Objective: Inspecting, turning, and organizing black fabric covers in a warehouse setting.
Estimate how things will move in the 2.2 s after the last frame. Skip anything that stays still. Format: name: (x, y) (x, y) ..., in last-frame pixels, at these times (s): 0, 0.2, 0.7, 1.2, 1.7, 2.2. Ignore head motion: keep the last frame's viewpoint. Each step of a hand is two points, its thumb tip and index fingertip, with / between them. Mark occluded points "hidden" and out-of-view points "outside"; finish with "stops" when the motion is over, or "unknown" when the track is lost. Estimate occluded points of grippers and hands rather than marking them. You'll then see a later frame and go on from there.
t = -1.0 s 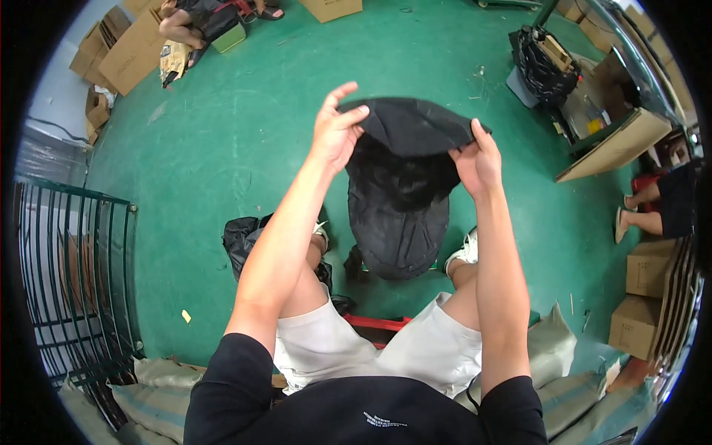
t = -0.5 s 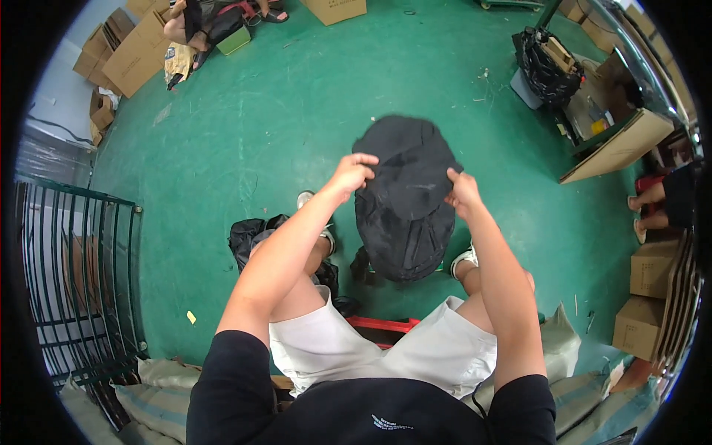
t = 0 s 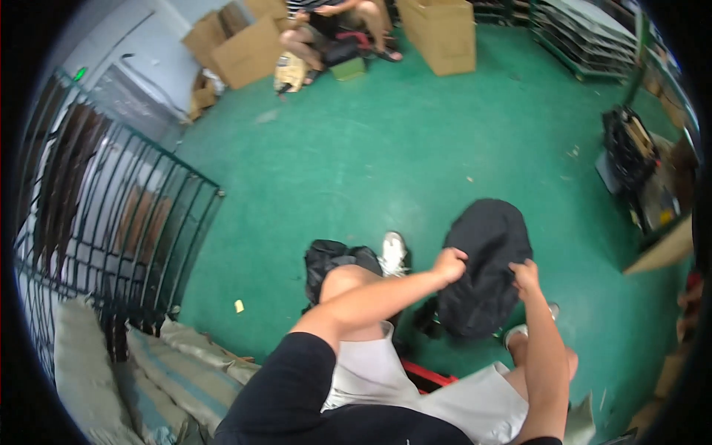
black fabric rain cover: (487, 251) (484, 251) (486, 262) (479, 266) (480, 267) (485, 263)
left hand: (463, 268)/(465, 257) (459, 275)/(460, 263) (455, 279)/(458, 271) (443, 294)/(442, 288) (444, 294)/(438, 292) (437, 285)/(435, 281)
right hand: (511, 264)/(515, 259) (508, 265)/(512, 261) (510, 277)/(512, 283) (500, 312)/(496, 318) (498, 308)/(502, 316) (473, 303)/(483, 296)

